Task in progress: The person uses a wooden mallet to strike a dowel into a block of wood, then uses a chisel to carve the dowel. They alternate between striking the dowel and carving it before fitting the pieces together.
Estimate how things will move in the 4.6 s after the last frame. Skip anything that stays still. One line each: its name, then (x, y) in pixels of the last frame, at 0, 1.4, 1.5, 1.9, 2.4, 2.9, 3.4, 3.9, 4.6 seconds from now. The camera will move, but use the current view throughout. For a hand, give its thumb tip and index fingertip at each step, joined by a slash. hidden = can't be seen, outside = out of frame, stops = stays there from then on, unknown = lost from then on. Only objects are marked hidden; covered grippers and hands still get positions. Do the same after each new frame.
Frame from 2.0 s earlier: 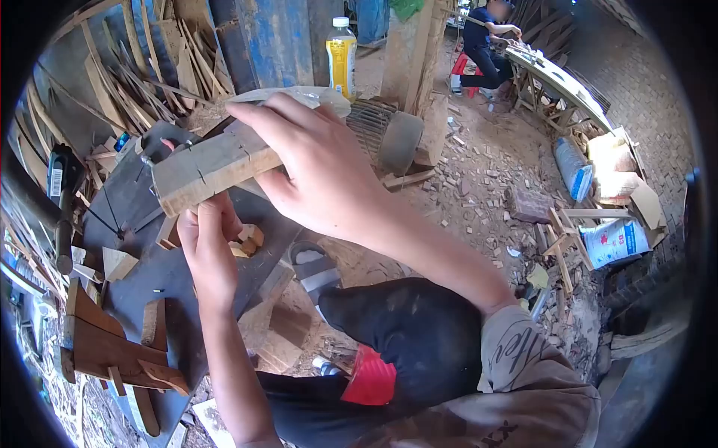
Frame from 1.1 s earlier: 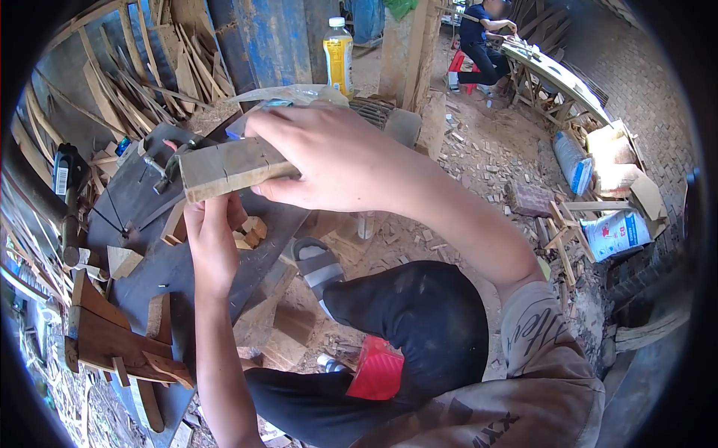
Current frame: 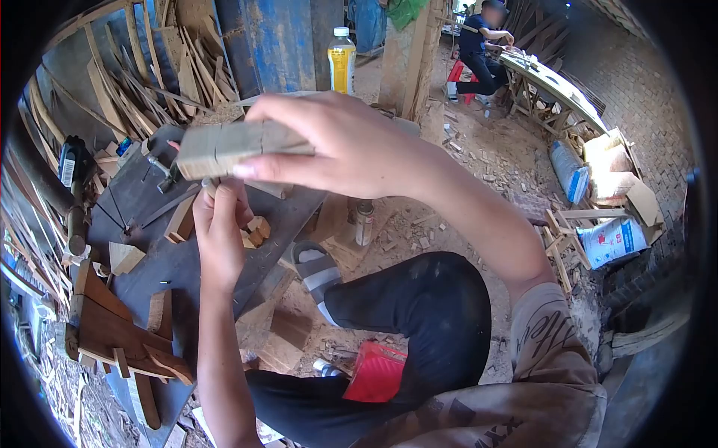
rectangular wooden block mallet: (247, 147) (281, 27) (218, 160) (214, 132) (247, 61) (252, 68) (214, 162) (242, 119) hidden
wooden-handled chisel: (213, 193) (212, 186) (212, 188) (216, 182) (215, 184) (214, 186) (212, 193) (217, 190) (215, 175)
left hand: (230, 177)/(237, 201) (229, 173)/(232, 200) (228, 174)/(230, 202) (231, 177)/(240, 195) (231, 175)/(238, 194) (229, 178)/(235, 205) (228, 177)/(230, 204) (233, 182)/(239, 205) (236, 162)/(233, 188)
right hand: (251, 179)/(264, 136) (271, 25)/(261, 59) (231, 140)/(243, 132) (234, 134)/(238, 114) (182, 75)/(213, 78) (205, 62)/(219, 59) (238, 165)/(234, 141) (197, 149)/(227, 117) (237, 66)/(224, 91)

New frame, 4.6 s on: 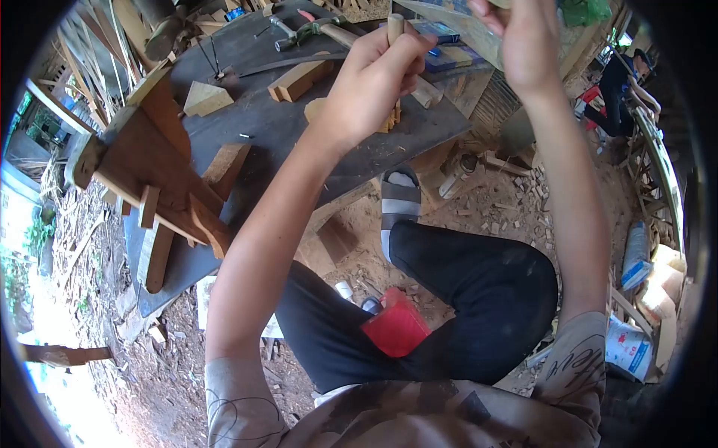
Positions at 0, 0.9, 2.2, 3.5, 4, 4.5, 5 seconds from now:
rectangular wooden block mallet: hidden (502, 53) (493, 47) hidden (574, 34) (552, 46) (530, 63)
wooden-handled chisel: (396, 36) (399, 52) (388, 43) (389, 52) (392, 52) (382, 46) (387, 49)
left hand: (431, 36)/(411, 60) (424, 49)/(416, 68) (408, 48)/(401, 69) (416, 57)/(401, 78) (414, 61)/(401, 82) (409, 49)/(392, 73) (412, 46)/(401, 68)
right hand: outside (538, 12)/outside outside/(453, 13) outside (551, 10)/(497, 13) (582, 1)/(515, 6) (555, 10)/(493, 26)

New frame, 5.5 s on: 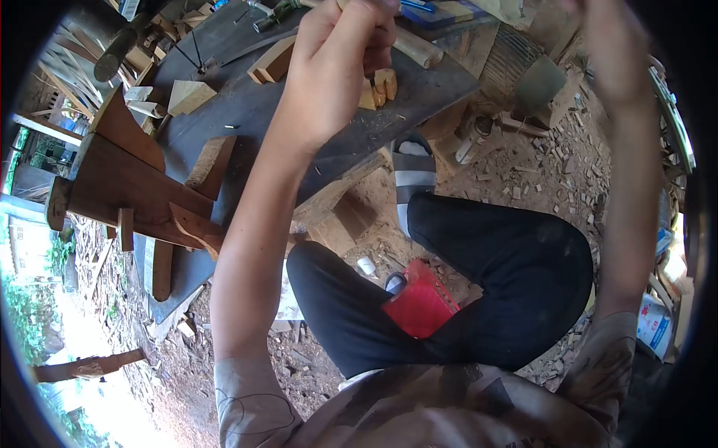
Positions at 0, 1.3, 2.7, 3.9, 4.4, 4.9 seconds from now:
wooden-handled chisel: (346, 6) outside (352, 6) (353, 10) (356, 14) (365, 20)
left hand: outside/(365, 29) (390, 5)/(370, 34) (373, 1)/(371, 32) (381, 10)/(375, 37) (375, 10)/(380, 43) (383, 15)/(385, 47)

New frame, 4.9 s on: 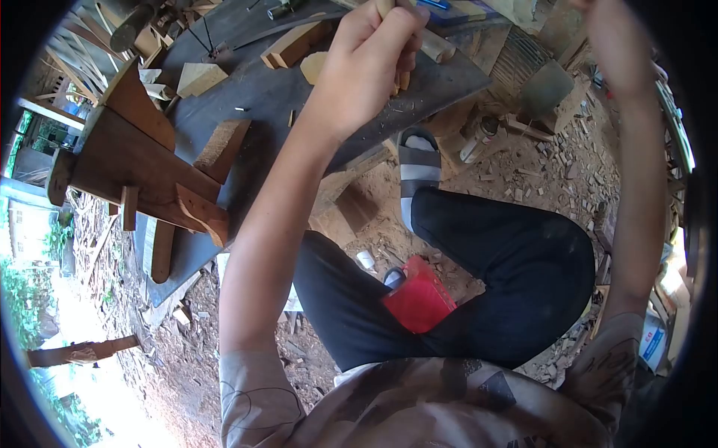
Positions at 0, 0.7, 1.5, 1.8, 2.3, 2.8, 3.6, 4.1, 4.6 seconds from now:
rectangular wooden block mallet: hidden outside outside outside (398, 4) (399, 8) outside (419, 11) (417, 16)
wooden-handled chisel: (387, 10) (381, 18) (388, 16) (387, 20) (371, 24) (354, 15) (305, 28) stops
left hand: (405, 6)/(404, 37) (420, 17)/(401, 41) (417, 16)/(423, 45) (419, 25)/(427, 56) (408, 24)/(410, 66) (389, 14)/(388, 57) outside/(284, 17) (264, 3)/(272, 22) (264, 2)/(273, 22)
right hand: outside outside/(433, 8) outside/(407, 22) (427, 6)/(402, 28) (425, 5)/(404, 24) (423, 8)/(401, 24) outside (390, 54)/(396, 47) (396, 59)/(401, 54)

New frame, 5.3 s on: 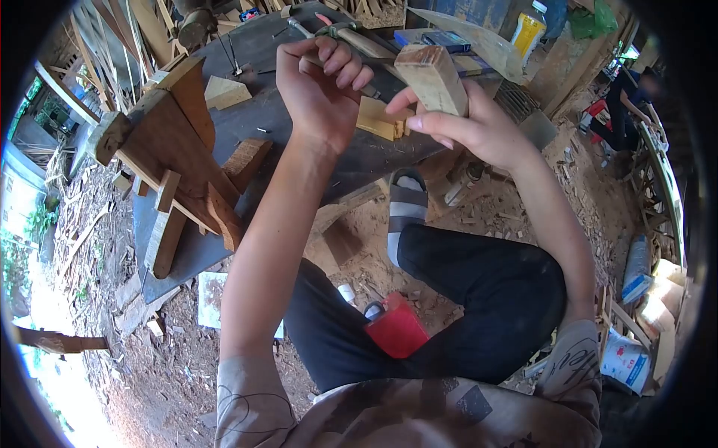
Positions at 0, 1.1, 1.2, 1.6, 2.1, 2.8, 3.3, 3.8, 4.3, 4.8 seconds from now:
rectangular wooden block mallet: (433, 82) (455, 57) (450, 55) (445, 46) (437, 32) (434, 34) (432, 35) hidden hidden hidden
wooden-handled chisel: (325, 67) (386, 58) (387, 54) (392, 50) (399, 66) (400, 54) (397, 59) (403, 56) (388, 50) (385, 49)
left hand: (312, 39)/(322, 58) (395, 59)/(376, 77) (401, 65)/(382, 82) (404, 62)/(400, 81) (411, 66)/(420, 85) (411, 68)/(415, 85) (408, 65)/(405, 84) (408, 68)/(415, 91) (401, 63)/(392, 83) (400, 61)/(394, 77)
right hand: (414, 121)/(398, 112) (425, 90)/(420, 75) (434, 79)/(439, 53) outside (464, 20)/outside outside (460, 44)/(452, 23) outside outside (429, 16)/(430, 17)

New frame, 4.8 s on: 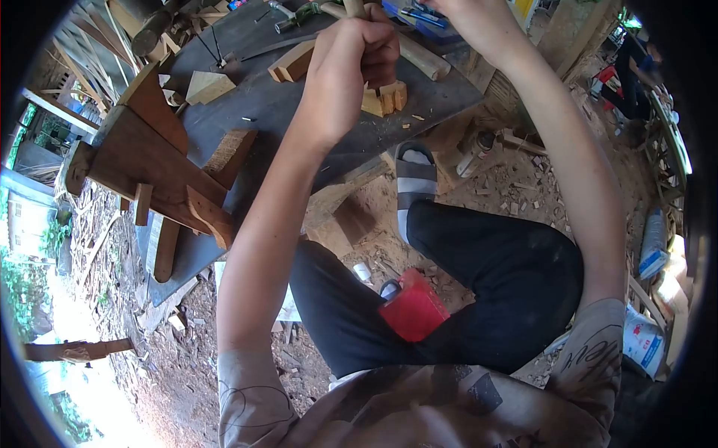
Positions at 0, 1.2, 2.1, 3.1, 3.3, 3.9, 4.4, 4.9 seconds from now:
wooden-handled chisel: (356, 13) (373, 19) (368, 13) stops
left hand: (375, 24)/(371, 43) (381, 32)/(378, 52) (380, 30)/(394, 56) (380, 30)/(389, 55) (384, 28)/(386, 55) (379, 29)/(377, 55) (381, 30)/(389, 58) (377, 28)/(392, 54)

